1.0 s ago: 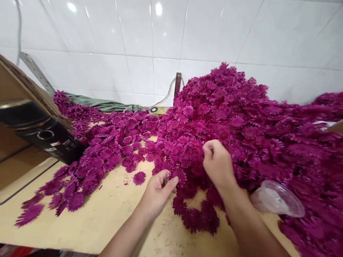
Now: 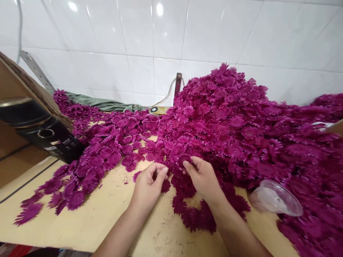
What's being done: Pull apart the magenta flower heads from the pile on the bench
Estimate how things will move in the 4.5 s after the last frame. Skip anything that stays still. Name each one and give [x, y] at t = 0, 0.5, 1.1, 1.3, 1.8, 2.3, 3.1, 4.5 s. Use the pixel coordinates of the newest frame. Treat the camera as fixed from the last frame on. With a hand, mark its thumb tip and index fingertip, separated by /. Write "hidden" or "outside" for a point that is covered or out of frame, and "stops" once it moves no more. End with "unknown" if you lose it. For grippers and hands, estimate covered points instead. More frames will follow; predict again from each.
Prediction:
magenta flower head stack: [184, 163] [181, 165] [187, 170] [187, 170] [186, 167] [187, 172] [187, 168] [187, 173]
left hand: [167, 168]/[168, 174] [179, 169]/[183, 163] [164, 161]/[165, 151] [171, 164]/[174, 162] [186, 172]/[187, 174] [180, 161]/[179, 160] [186, 165]/[186, 168] [178, 156]/[176, 159]
right hand: [182, 163]/[182, 170] [183, 160]/[184, 174] [184, 172]/[179, 168] [187, 168]/[184, 172] [188, 162]/[187, 176] [187, 176]/[182, 173] [186, 168]/[183, 171] [186, 178]/[181, 177]

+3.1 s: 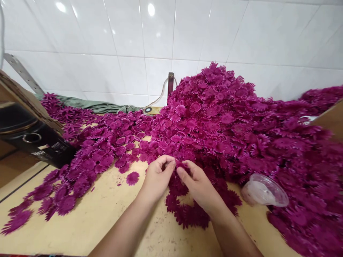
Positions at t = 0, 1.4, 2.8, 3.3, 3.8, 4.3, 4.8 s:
magenta flower head stack: [178, 166] [179, 171] [191, 183] [192, 171] [193, 169] [189, 167] [184, 167]
left hand: [178, 163]/[178, 166] [170, 155]/[168, 157] [166, 156]/[165, 148] [166, 164]/[170, 159] [164, 158]/[169, 150] [188, 170]/[191, 167] [177, 154]/[172, 157]
right hand: [178, 167]/[175, 170] [178, 176]/[174, 176] [189, 181]/[183, 183] [193, 168]/[197, 180] [192, 167]/[192, 176] [191, 160]/[189, 172] [181, 167]/[185, 176]

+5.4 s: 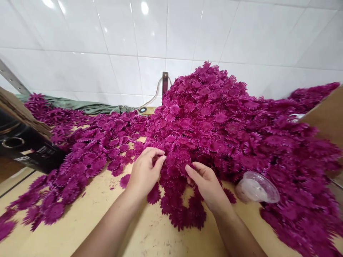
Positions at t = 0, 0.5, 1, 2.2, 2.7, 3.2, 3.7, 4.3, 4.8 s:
magenta flower head stack: [185, 168] [183, 169] [174, 180] [172, 169] [172, 172] [173, 170] [174, 175] [172, 170] [172, 170]
left hand: [165, 157]/[167, 157] [180, 173]/[184, 168] [158, 152]/[156, 157] [175, 160]/[167, 176] [177, 170]/[170, 179] [177, 164]/[168, 178] [177, 173]/[169, 184] [175, 166]/[167, 177] [177, 167]/[170, 178]
right hand: [184, 166]/[188, 176] [183, 168]/[183, 178] [172, 182]/[176, 188] [171, 172]/[168, 165] [189, 152]/[190, 156] [173, 170]/[170, 169] [199, 151]/[196, 155] [173, 169]/[173, 166] [172, 167]/[172, 169]

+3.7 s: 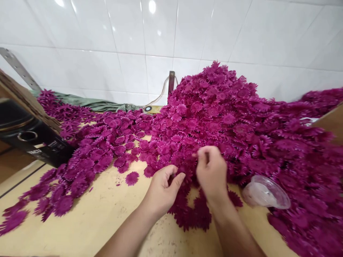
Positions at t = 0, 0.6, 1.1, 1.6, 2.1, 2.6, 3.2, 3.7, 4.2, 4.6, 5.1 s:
magenta flower head stack: [181, 176] [178, 170] [179, 170] [175, 171] [175, 172] [171, 172] [173, 173] [167, 172] [172, 173] [176, 170] [168, 172]
left hand: [184, 173]/[175, 184] [182, 167]/[173, 177] [184, 168]/[176, 178] [177, 170]/[175, 176] [177, 167]/[166, 178] [173, 172]/[173, 174] [175, 165]/[169, 181] [170, 173]/[169, 174] [175, 170]/[164, 181] [178, 169]/[168, 181] [172, 167]/[160, 180]
right hand: [206, 152]/[203, 156] [180, 170]/[180, 166] [179, 167]/[178, 169] [215, 158]/[209, 152] [176, 175]/[174, 175] [221, 152]/[219, 149] [178, 173]/[175, 176] [214, 155]/[209, 150] [173, 176]/[172, 174] [188, 159]/[187, 164] [190, 166]/[186, 162]

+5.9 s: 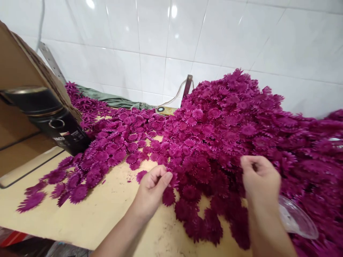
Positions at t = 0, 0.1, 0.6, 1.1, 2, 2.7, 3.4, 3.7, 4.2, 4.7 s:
magenta flower head stack: [171, 178] [174, 174] [190, 177] [190, 177] [188, 176] [188, 177] [190, 176] [199, 176] [206, 180] [190, 147]
left hand: [176, 169]/[163, 183] [177, 172]/[168, 182] [194, 176]/[192, 181] [193, 178]/[188, 179] [191, 177]/[188, 176] [195, 174]/[182, 182] [198, 172]/[189, 178] [204, 170]/[190, 182] [211, 173]/[200, 184] [188, 155]/[190, 153]
right hand: [239, 158]/[238, 162] [233, 161]/[233, 162] [195, 176]/[193, 176] [197, 174]/[195, 176] [194, 175]/[191, 173] [188, 177]/[187, 179] [217, 164]/[222, 158] [202, 176]/[199, 173] [243, 162]/[244, 163] [224, 171]/[222, 165]

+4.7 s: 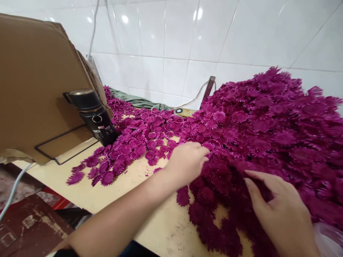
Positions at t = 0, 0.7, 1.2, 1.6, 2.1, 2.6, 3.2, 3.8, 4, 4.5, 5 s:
magenta flower head stack: [208, 151] [154, 161] stops
magenta flower head stack: hidden hidden [202, 176] [206, 178] [208, 177] outside outside [215, 178] [213, 173] [201, 170] [198, 173]
left hand: [206, 158]/[207, 157] [149, 150]/[149, 152] [195, 183]/[202, 181] [200, 176]/[200, 179] [209, 173]/[202, 183] [211, 186]/[208, 182] [221, 198]/[225, 197] [209, 184]/[208, 188] [204, 177]/[205, 182] [203, 172]/[206, 168] [203, 171]/[198, 174]
right hand: [248, 181]/[245, 175] [226, 184]/[222, 180] [201, 177]/[197, 172] [206, 178]/[202, 174] [208, 175]/[205, 179] outside [335, 216]/[322, 204] [214, 177]/[210, 176] [212, 171]/[208, 169] [207, 166]/[201, 172] [203, 177]/[197, 165]

